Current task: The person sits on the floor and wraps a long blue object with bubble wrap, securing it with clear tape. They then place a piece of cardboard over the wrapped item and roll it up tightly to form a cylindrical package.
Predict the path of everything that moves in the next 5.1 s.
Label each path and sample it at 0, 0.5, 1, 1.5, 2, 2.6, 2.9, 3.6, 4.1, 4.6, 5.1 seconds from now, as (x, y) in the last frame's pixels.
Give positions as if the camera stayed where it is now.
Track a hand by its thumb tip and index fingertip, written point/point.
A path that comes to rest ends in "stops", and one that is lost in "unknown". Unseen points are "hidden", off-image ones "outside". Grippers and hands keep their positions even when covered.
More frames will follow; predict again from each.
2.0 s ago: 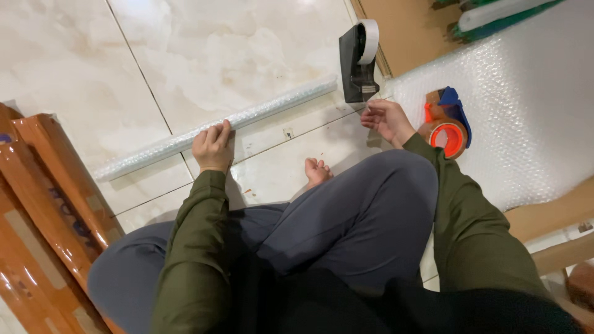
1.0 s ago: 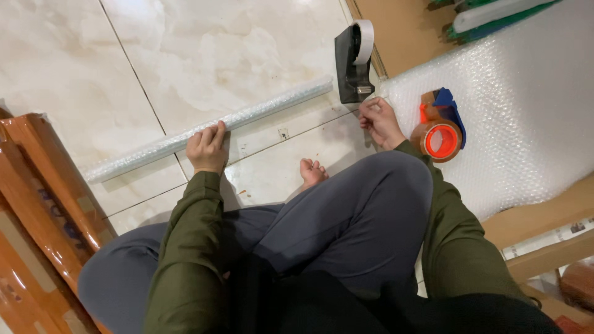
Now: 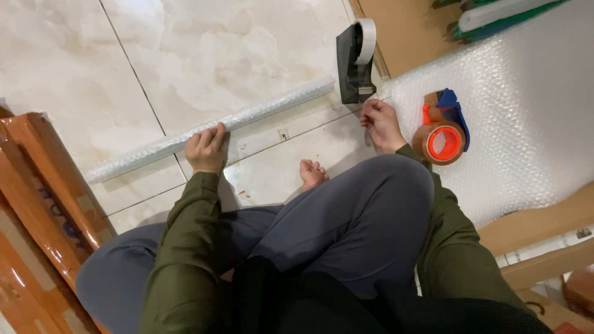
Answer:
left hand: (220, 130)/(221, 128) (221, 127)/(221, 126) (220, 127)/(217, 133) (211, 123)/(211, 120) (228, 126)/(217, 111) (232, 132)/(226, 120) (252, 126)/(241, 112) (293, 103)/(297, 105) stops
right hand: (363, 104)/(365, 106) (341, 126)/(342, 124) (214, 110)/(223, 116) (223, 120)/(242, 124) (237, 125)/(244, 127) (304, 107)/(300, 94) (300, 97)/(304, 94) (360, 57)/(357, 53) (372, 79)/(370, 84) (352, 131)/(356, 130) (304, 101)/(309, 108)

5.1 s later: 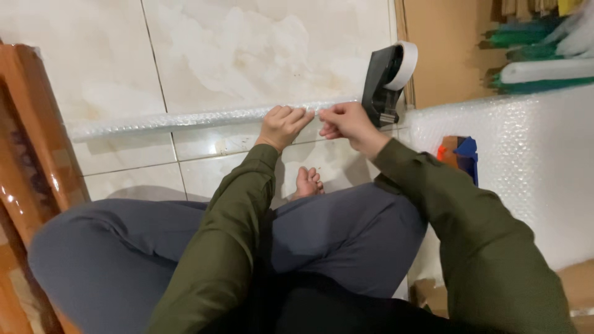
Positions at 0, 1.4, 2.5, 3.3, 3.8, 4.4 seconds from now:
long bubble-wrapped tube: (219, 118) (216, 117) (247, 93) (254, 92) (252, 91) (258, 84)
left hand: (308, 112)/(310, 113) (305, 110)/(302, 109) (149, 135)/(147, 125) (152, 128)/(156, 118) (152, 124)/(155, 114) (161, 120)/(159, 113)
right hand: (318, 111)/(321, 120) (322, 112)/(326, 117) (383, 70)/(389, 66) (401, 87)/(403, 93) (401, 102)/(402, 106) (363, 139)/(363, 138)

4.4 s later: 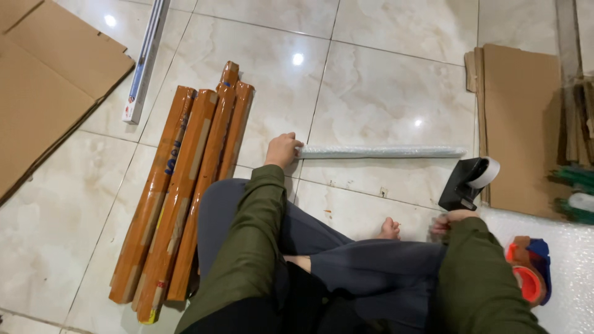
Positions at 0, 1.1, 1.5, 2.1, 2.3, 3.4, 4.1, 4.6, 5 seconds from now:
long bubble-wrapped tube: (373, 151) (381, 150) (381, 149) (383, 146) (383, 145) (334, 157) (347, 193) stops
brown cardboard sheet with blue print: (522, 128) (522, 128) (522, 128) (522, 128) (522, 128) (522, 128) (522, 128) (524, 121) (534, 115)
left hand: (298, 153)/(300, 148) (307, 148)/(305, 151) (307, 150)/(304, 153) (313, 147)/(311, 143) (312, 146)/(313, 143) (328, 168)/(341, 149) (339, 198)/(351, 187) stops
right hand: (435, 220)/(435, 220) (320, 142)/(331, 144) (315, 142)/(324, 151) (313, 150)/(324, 156) (313, 151)/(325, 156) (458, 188)/(503, 187) (491, 193)/(507, 185) (490, 196)/(511, 192) (526, 181)/(522, 188)

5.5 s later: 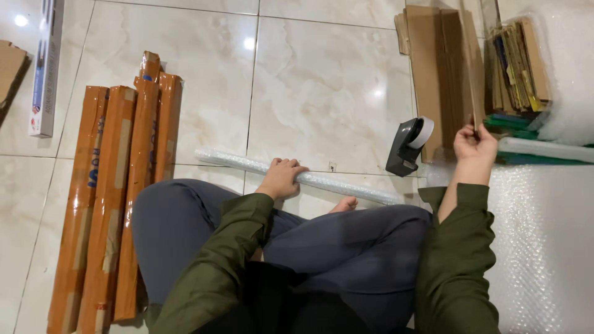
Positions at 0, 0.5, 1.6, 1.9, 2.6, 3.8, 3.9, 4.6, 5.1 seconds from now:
long bubble-wrapped tube: (299, 175) (301, 176) (296, 174) (297, 174) (306, 146) (284, 153) (286, 162) stops
brown cardboard sheet with blue print: (471, 60) (379, 48) (300, 110) stops
left hand: (297, 183)/(308, 170) (306, 184)/(308, 169) (277, 142)/(269, 136) (286, 187)/(293, 159) (259, 148)/(264, 128) (232, 147)/(237, 135) (234, 151)/(238, 148) (230, 135)/(213, 122) (221, 129)/(201, 118)
right hand: (479, 126)/(481, 125) (424, 114)/(433, 114) (377, 154)/(390, 126) (346, 173)/(351, 162) (360, 165)/(357, 145) (340, 169)/(336, 155) (343, 175)/(336, 161) (348, 152)/(364, 143) (356, 153)/(374, 139)

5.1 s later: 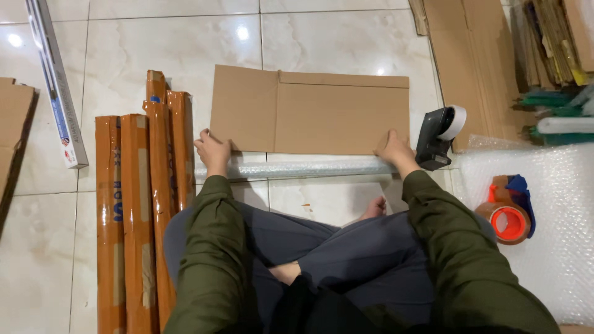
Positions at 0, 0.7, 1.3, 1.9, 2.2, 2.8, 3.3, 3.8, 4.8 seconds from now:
long bubble-wrapped tube: (303, 169) (307, 173) (311, 153) (311, 151) (310, 150) (311, 147) (311, 132) (309, 151) (305, 152)
brown cardboard sheet with blue print: (309, 112) (306, 120) (306, 120) (306, 120) (306, 120) (306, 118) (305, 114) (306, 123) (304, 125)
left hand: (229, 140)/(207, 132) (273, 160)/(265, 140) (264, 168)/(261, 147) (291, 164)/(295, 143) (299, 164)/(295, 159) (295, 161)/(298, 157) (273, 145)/(266, 123) (279, 163)/(269, 144) (282, 162)/(281, 145)
right hand: (374, 150)/(391, 132) (344, 183)/(332, 163) (348, 158)/(342, 146) (341, 155)/(328, 143) (330, 154)/(320, 147) (326, 164)/(323, 140) (324, 138)/(321, 128) (315, 162)/(318, 147) (343, 156)/(346, 148)

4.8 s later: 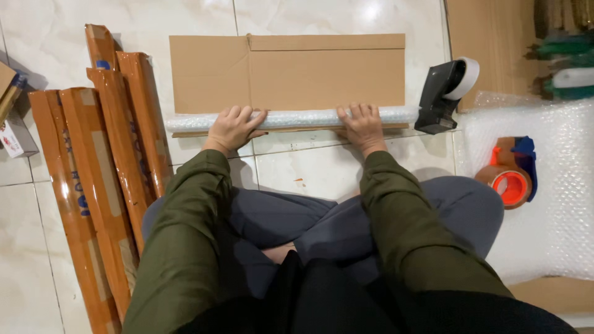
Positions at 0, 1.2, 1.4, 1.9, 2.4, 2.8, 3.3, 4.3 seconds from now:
long bubble-wrapped tube: (292, 119) (292, 110) (294, 106) (294, 102) hidden hidden hidden hidden
brown cardboard sheet with blue print: (290, 84) (289, 76) (291, 75) (291, 74) (290, 72) (287, 73) (289, 76) (285, 70)
left hand: (267, 132)/(264, 112) (265, 121)/(264, 101) (266, 115)/(263, 101) (268, 108)/(267, 74) (263, 86)/(262, 54) (264, 97)/(273, 89) (278, 112)/(277, 92) (278, 94)/(272, 79)
right hand: (336, 120)/(340, 110) (323, 118)/(341, 107) (324, 113)/(339, 102) (323, 107)/(328, 85) (320, 86)/(323, 50) (316, 84)/(324, 43) (322, 93)/(332, 78) (315, 94)/(330, 81)

